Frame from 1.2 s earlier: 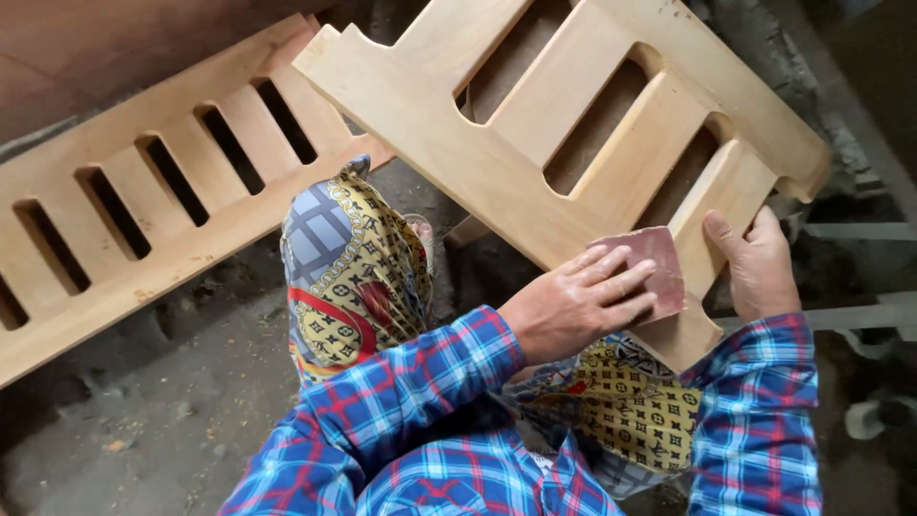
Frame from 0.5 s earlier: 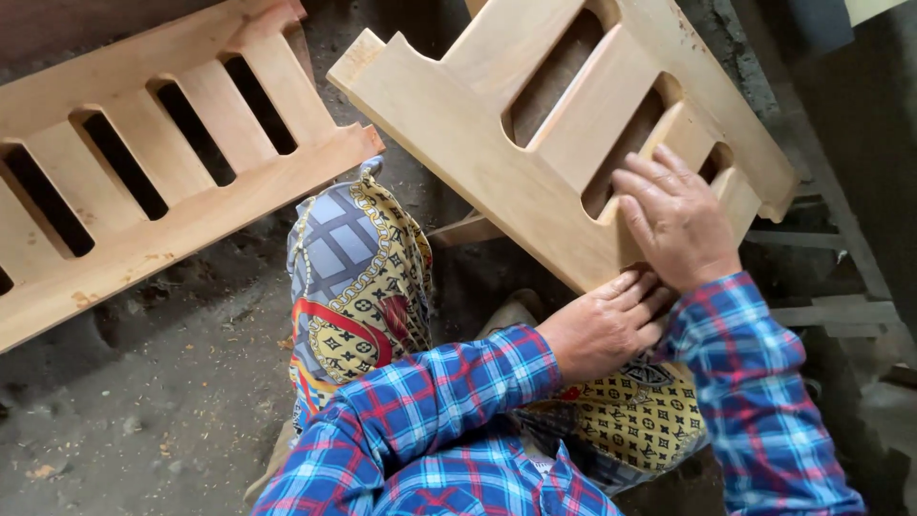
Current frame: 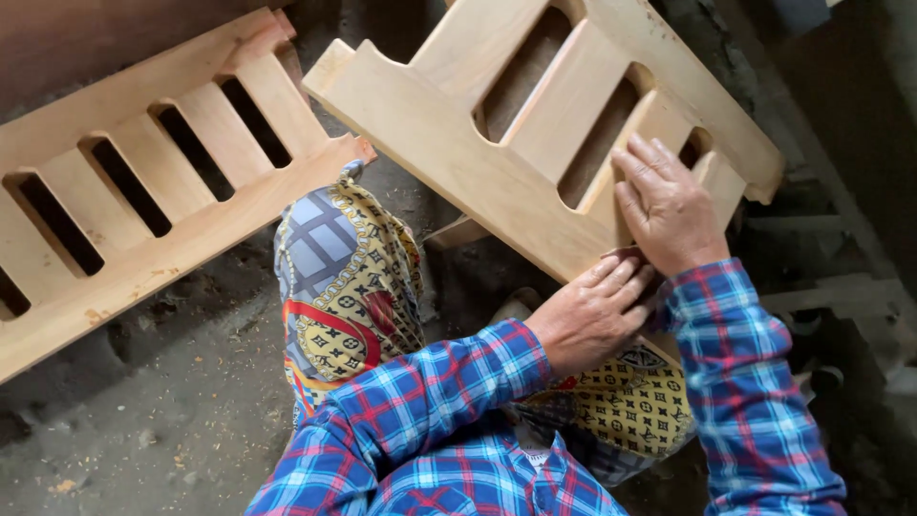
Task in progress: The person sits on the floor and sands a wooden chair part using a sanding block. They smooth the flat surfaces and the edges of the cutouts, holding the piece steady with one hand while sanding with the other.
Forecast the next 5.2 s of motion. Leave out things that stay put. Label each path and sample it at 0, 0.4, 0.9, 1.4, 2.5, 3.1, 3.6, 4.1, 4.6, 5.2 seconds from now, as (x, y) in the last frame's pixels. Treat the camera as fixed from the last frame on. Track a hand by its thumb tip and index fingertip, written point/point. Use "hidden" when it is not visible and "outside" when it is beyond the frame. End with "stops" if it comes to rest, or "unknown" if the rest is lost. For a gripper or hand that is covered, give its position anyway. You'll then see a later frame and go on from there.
reddish-purple sandpaper block: (636, 278) (641, 232) (614, 194) (634, 196) (645, 135) (645, 201) (626, 251) (655, 144) (667, 140) (629, 239)
left hand: (652, 332)/(654, 298) (622, 284)/(634, 239) (613, 257)/(636, 200) (634, 257)/(647, 206) (620, 165)/(652, 130) (651, 229)/(656, 202) (622, 294)/(635, 258) (660, 178)/(658, 144) (648, 158)/(667, 145) (590, 278)/(636, 247)
right hand: (621, 187)/(613, 156) (734, 269)/(743, 241) (618, 347)/(695, 274) (618, 343)/(700, 283) (617, 343)/(694, 281) (623, 339)/(697, 281) (618, 341)/(691, 284) (624, 341)/(699, 287) stops

